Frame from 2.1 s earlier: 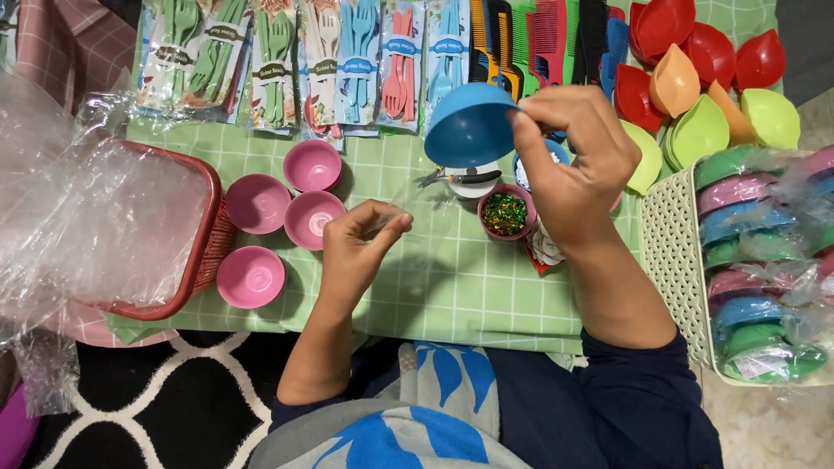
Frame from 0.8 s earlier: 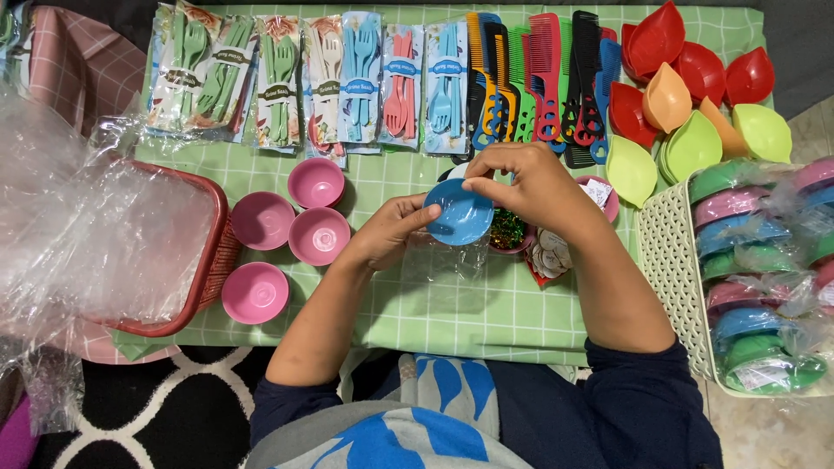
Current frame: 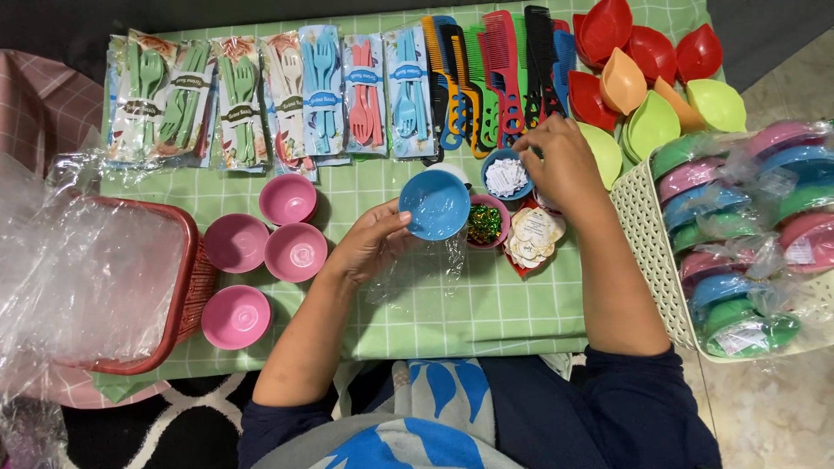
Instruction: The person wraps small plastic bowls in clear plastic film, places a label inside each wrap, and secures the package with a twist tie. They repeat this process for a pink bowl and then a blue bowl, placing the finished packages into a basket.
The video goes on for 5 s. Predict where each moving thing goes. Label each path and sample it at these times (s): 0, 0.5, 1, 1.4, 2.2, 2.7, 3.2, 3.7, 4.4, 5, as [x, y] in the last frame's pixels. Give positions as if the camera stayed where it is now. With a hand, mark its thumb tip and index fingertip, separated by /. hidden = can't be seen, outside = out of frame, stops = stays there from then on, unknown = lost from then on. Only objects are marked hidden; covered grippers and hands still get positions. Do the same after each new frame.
small blue plastic bowl: [434, 205] [433, 203] [432, 201] [433, 204] [436, 207] [451, 215] [448, 212] [440, 209] [434, 219] [443, 220]
clear plastic bag: [420, 254] [419, 251] [419, 248] [419, 252] [423, 251] [432, 256] [432, 253] [430, 256] [439, 266] [448, 267]
white paper label: hidden hidden [514, 163] [536, 139] [529, 143] [492, 175] [446, 205] [443, 209] [442, 216] [440, 220]
left hand: [411, 212]/[428, 200] [414, 213]/[427, 199] [412, 211]/[427, 198] [412, 212]/[426, 200] [416, 216]/[430, 199] [434, 224]/[443, 197] [433, 222]/[443, 198] [421, 211]/[436, 195] [414, 213]/[426, 185] [413, 214]/[410, 207]
right hand: [522, 157]/[520, 151] [513, 170]/[519, 164] [528, 167]/[523, 153] [542, 143]/[542, 132] [532, 159]/[527, 114] [497, 175]/[492, 162] [462, 196]/[453, 192] [472, 186]/[453, 176] [466, 201]/[469, 201] [466, 199]/[464, 187]

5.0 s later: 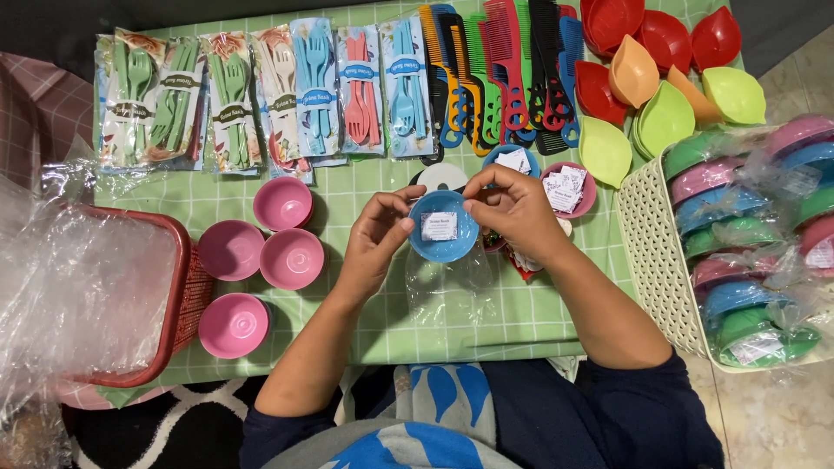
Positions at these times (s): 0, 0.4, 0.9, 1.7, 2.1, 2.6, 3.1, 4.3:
small blue plastic bowl: [443, 227] [440, 264] [425, 275] [450, 256] [453, 246] [458, 263] [453, 257] [439, 258]
clear plastic bag: [448, 276] [439, 292] [425, 281] [445, 275] [451, 265] [458, 269] [455, 259] [458, 245]
white paper label: [439, 227] [436, 257] [421, 271] [449, 260] [448, 248] [451, 269] [450, 259] [439, 259]
left hand: [411, 222]/[408, 214] [405, 224]/[405, 229] [410, 227]/[408, 228] [433, 238]/[454, 220] [428, 236]/[449, 225] [438, 246]/[458, 240] [446, 247]/[463, 232] [429, 245]/[453, 223]
right hand: [467, 205]/[464, 192] [463, 232]/[450, 221] [437, 257]/[443, 252] [463, 217]/[469, 223] [466, 218]/[463, 215] [469, 236]/[466, 235] [469, 228]/[466, 223] [494, 219]/[474, 181]

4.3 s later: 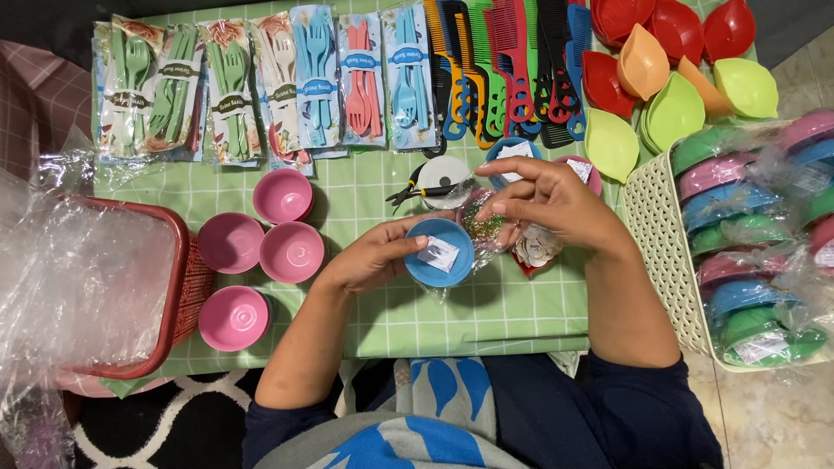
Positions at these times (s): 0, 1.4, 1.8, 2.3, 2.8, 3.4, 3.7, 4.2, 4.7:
small blue plastic bowl: [439, 253] [431, 245] [431, 271] [439, 281] [439, 279] [438, 276] [438, 279] [441, 270] [451, 249]
clear plastic bag: [459, 240] [435, 230] [441, 254] [452, 265] [452, 265] [450, 265] [455, 269] [453, 265] [444, 244]
white paper label: [439, 254] [430, 244] [426, 269] [433, 277] [434, 276] [435, 271] [434, 275] hidden hidden
left hand: [429, 240]/[454, 217] [400, 214]/[426, 201] [424, 226]/[454, 225] [443, 249]/[464, 242] [449, 241]/[457, 241] [446, 245]/[450, 247] [451, 252]/[450, 258] [456, 250]/[450, 236] [431, 234]/[428, 226]
right hand: [496, 214]/[476, 175] [464, 208]/[459, 189] [466, 231]/[457, 199] [467, 232]/[454, 232] [466, 222]/[457, 235] [459, 246]/[447, 229] [462, 247]/[456, 242] [460, 240]/[457, 240] [450, 240]/[448, 219]

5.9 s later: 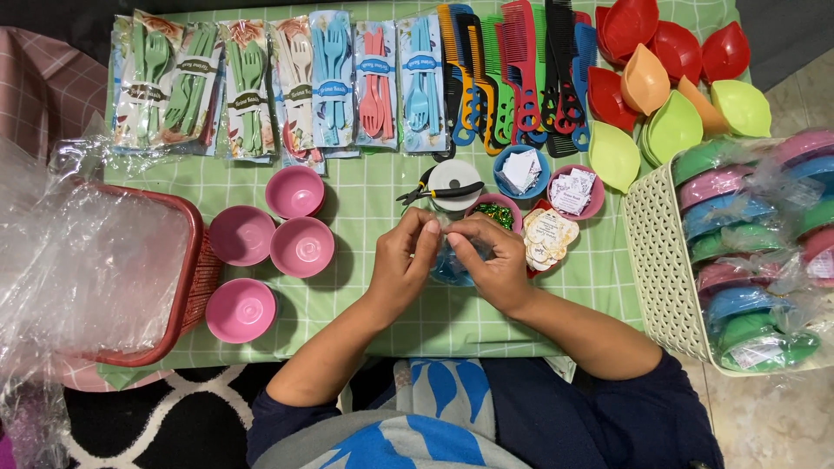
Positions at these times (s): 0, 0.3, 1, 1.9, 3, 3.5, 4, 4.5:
small blue plastic bowl: [451, 262] [456, 261] [455, 260] [452, 259] [452, 263] [450, 261] [454, 262] [457, 279]
clear plastic bag: [447, 249] [451, 242] [450, 245] [444, 247] [447, 248] [442, 252] [453, 249] [458, 264]
left hand: [433, 225]/[441, 235] [443, 239]/[441, 235] [444, 237]/[439, 240] [429, 225]/[436, 249] [442, 241]/[439, 247] [425, 227]/[431, 243] [449, 240]/[452, 223] [462, 253]/[475, 254]
right hand: [451, 231]/[444, 231] [460, 228]/[450, 229] [459, 231]/[452, 222] [452, 239]/[442, 232] [461, 232]/[446, 225] [441, 245]/[440, 237] [455, 233]/[460, 234] [462, 234]/[466, 235]

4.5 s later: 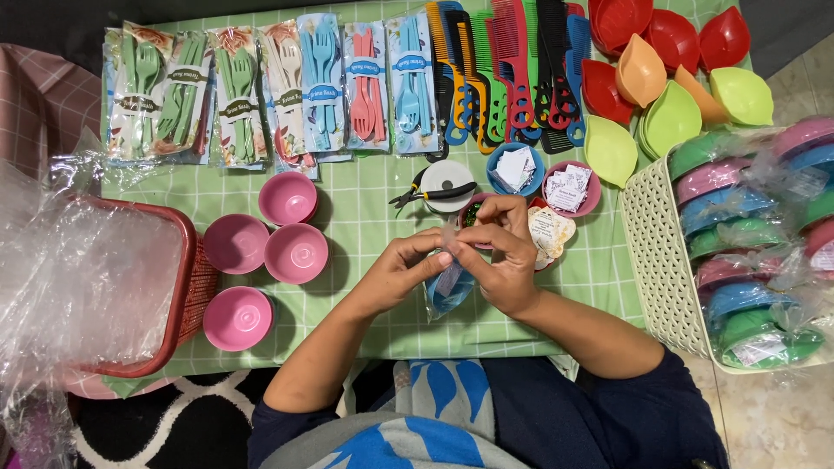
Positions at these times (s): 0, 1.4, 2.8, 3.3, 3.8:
small blue plastic bowl: [450, 284] [400, 245] [406, 248] [412, 251] [426, 262]
clear plastic bag: [450, 268] [392, 232] [401, 236] [407, 241] [423, 249]
white paper label: [448, 280] hidden [410, 250] [414, 252] [426, 264]
left hand: [454, 257]/[467, 258] [374, 200]/[393, 214] [379, 202]/[395, 216] [388, 204]/[404, 220] [416, 214]/[429, 232]
right hand: [453, 238]/[457, 240] [391, 304]/[391, 245] [507, 211]/[507, 211] [501, 206]/[508, 215] [509, 200]/[511, 207]

